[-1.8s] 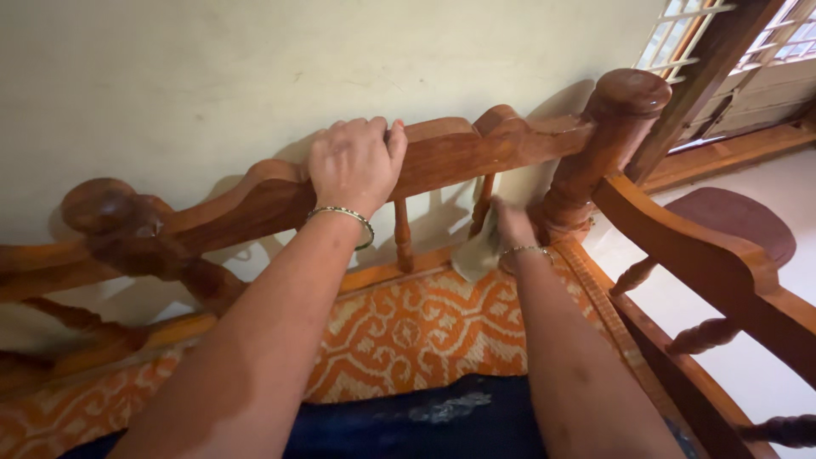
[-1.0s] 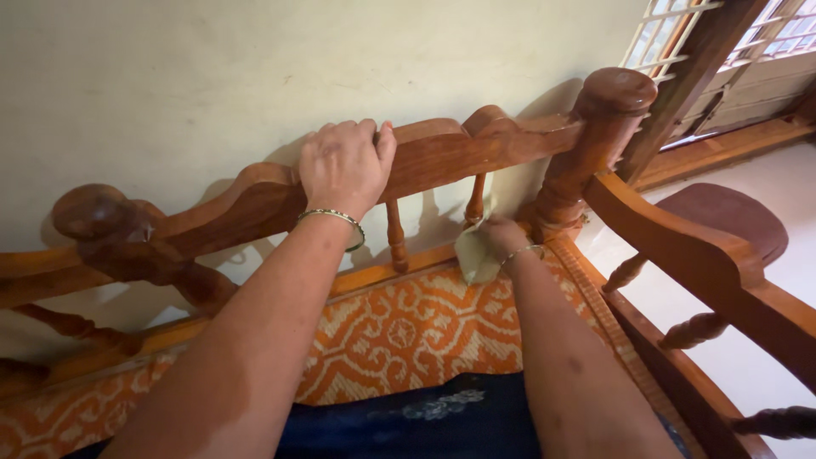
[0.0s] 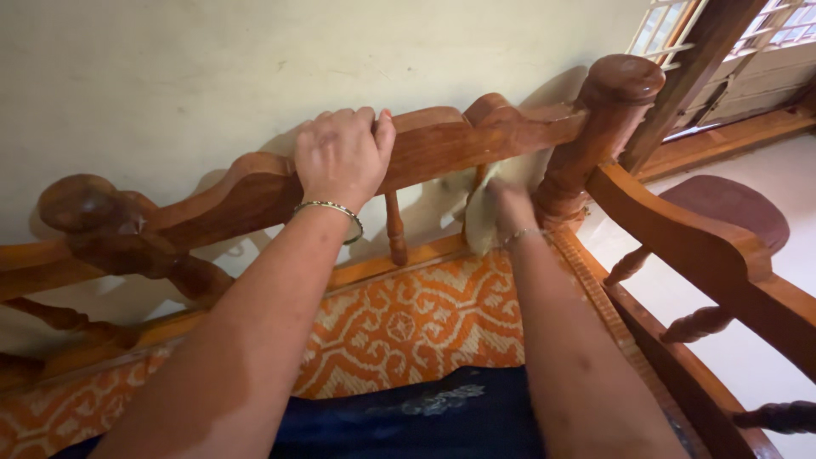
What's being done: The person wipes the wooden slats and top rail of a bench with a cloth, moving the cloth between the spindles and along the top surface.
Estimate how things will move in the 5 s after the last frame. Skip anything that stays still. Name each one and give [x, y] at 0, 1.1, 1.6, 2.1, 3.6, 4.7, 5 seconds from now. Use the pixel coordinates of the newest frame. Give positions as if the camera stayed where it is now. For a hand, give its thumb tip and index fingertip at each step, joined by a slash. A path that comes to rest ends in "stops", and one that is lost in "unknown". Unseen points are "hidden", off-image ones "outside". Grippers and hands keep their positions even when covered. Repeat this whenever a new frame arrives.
pale green cloth: [481, 217] [461, 229] [477, 222] [488, 195] [431, 209] [439, 213] [452, 181]
left hand: [386, 113]/[367, 137] [386, 116]/[367, 141] [384, 112]/[366, 136] [348, 220]/[331, 151] [349, 268]/[351, 259] [357, 267]/[361, 262] [360, 268]/[363, 264]
right hand: [492, 178]/[481, 180] [463, 218]/[456, 212] [491, 192]/[485, 179] [499, 184]/[502, 163] [451, 197]/[438, 162] [458, 203]/[458, 200] [477, 195]/[478, 184]

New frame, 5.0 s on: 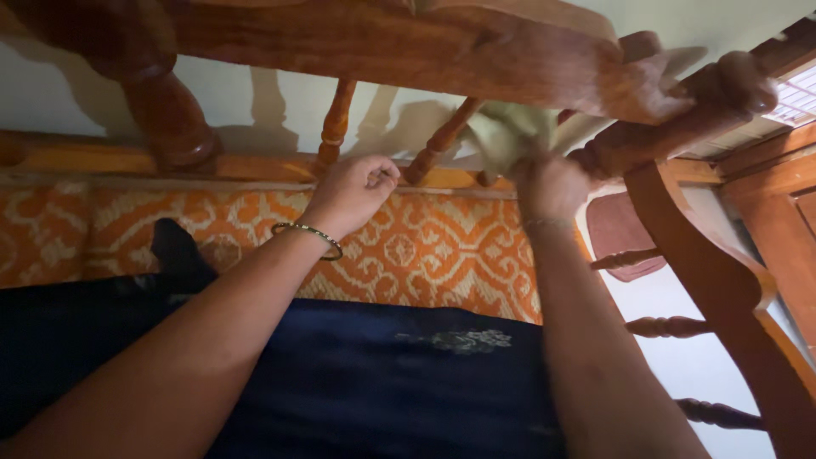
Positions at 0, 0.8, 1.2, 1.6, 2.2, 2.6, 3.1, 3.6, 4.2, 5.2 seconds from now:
pale green cloth: [510, 135] [479, 153] [499, 135] [455, 174] [462, 174] [576, 150] [519, 167] [509, 181] [546, 186] [535, 151]
left hand: [393, 181]/[394, 178] [390, 179]/[394, 178] [391, 177]/[388, 163] [392, 176]/[394, 171] [394, 177]/[396, 179] [394, 180]/[394, 180] [394, 183]/[395, 182] [396, 183]/[398, 180] [394, 183]/[395, 179] [394, 188]/[394, 186]
right hand: [529, 161]/[533, 151] [502, 168]/[502, 153] [520, 138]/[525, 139] [474, 196]/[475, 180] [480, 186]/[484, 181] [639, 152]/[620, 141] [553, 145]/[542, 147] [538, 166]/[524, 173] [570, 182]/[575, 180] [542, 151]/[540, 148]

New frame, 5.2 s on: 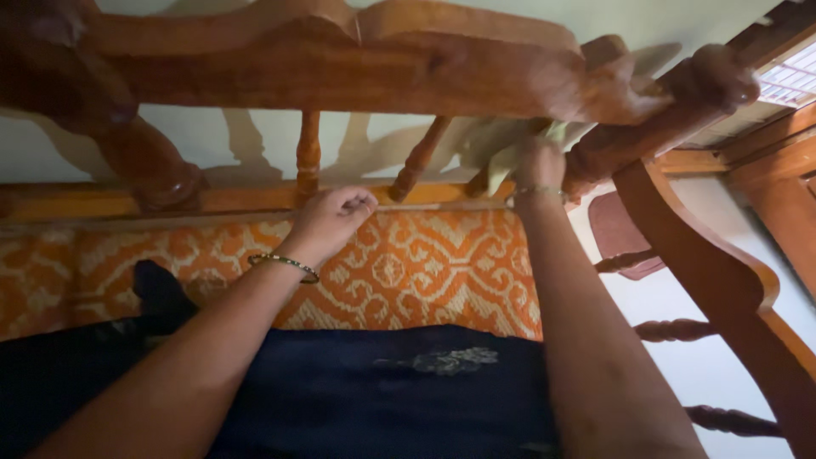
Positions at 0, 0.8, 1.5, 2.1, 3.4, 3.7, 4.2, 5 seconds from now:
pale green cloth: [513, 156] [521, 155] [530, 147] [502, 164] [516, 146] [489, 163] [481, 171] [462, 189]
left hand: [370, 207]/[371, 205] [365, 185]/[366, 172] [357, 183]/[361, 172] [359, 181]/[365, 174] [353, 175]/[359, 173] [353, 175]/[361, 174] [358, 181]/[364, 179] [370, 173]/[375, 170]
right hand: [519, 155]/[517, 153] [465, 153]/[474, 159] [499, 140]/[495, 152] [479, 178]/[475, 178] [477, 185]/[478, 145] [471, 201]/[470, 164] [478, 207]/[460, 174] [477, 195]/[476, 197]

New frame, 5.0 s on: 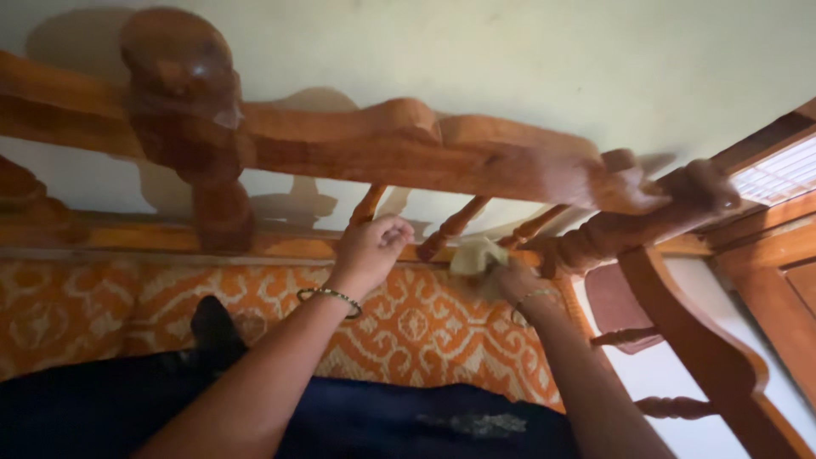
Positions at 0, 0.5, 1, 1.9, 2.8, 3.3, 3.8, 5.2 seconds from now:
pale green cloth: [477, 259] [443, 255] [507, 237] [441, 253] [455, 255] [444, 261] [455, 246] [463, 225]
left hand: [405, 238]/[409, 236] [414, 238]/[418, 233] [373, 216]/[377, 213] [368, 215]/[371, 215] [361, 221]/[353, 212] stops
right hand: [491, 267]/[489, 268] [462, 237]/[460, 224] [550, 219]/[537, 210] [437, 245]/[436, 245] [417, 260]/[417, 259] [410, 264]/[414, 261] [420, 247]/[427, 241] [449, 241]/[452, 225]

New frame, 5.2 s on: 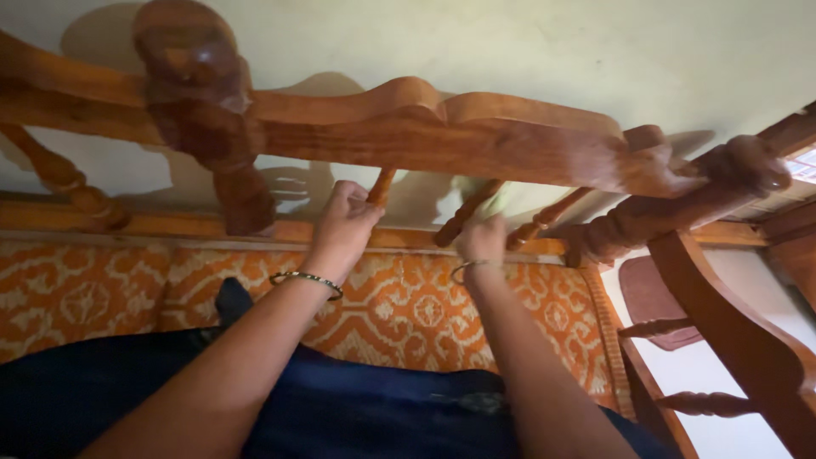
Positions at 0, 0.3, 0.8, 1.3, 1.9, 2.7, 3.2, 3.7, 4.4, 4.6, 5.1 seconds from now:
pale green cloth: [485, 204] [481, 208] [494, 202] [500, 193] [470, 209] [463, 231] [435, 229] [445, 207] [452, 197] [463, 200] [494, 195]
left hand: [382, 207]/[368, 196] [381, 209]/[367, 197] [380, 208]/[365, 196] [381, 208]/[366, 196] [384, 209]/[366, 198] [383, 210]/[369, 201] [386, 211]/[369, 204] [434, 236]/[432, 234] [470, 222]/[457, 202] [475, 233]/[460, 206] [510, 223]/[491, 203]
right hand: [471, 220]/[474, 205] [480, 210]/[476, 198] [481, 209]/[487, 184] [479, 209]/[492, 184] [464, 221]/[470, 190] [465, 222]/[474, 202] [458, 228]/[468, 211] [437, 230]/[440, 208] [506, 207]/[488, 197] [500, 206]/[485, 197] [492, 204]/[484, 192]

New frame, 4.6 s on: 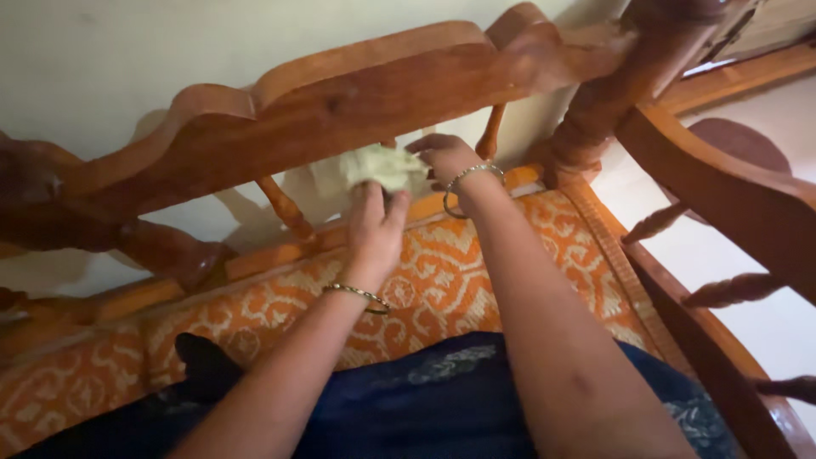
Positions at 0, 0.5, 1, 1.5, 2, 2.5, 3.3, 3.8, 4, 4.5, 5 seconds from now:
pale green cloth: [379, 168] [401, 149] [389, 145] [378, 153] [357, 186] [375, 195] [359, 177] [366, 206] [371, 205] [360, 203] [367, 191]
left hand: [404, 194]/[381, 175] [428, 170]/[407, 158] [422, 163]/[409, 161] [428, 184]/[400, 143] [429, 212]/[400, 179] [431, 221]/[413, 187] [411, 214]/[389, 184] [420, 231]/[413, 216] [420, 231]/[409, 212] [409, 221]/[399, 212] [383, 205]/[388, 201]

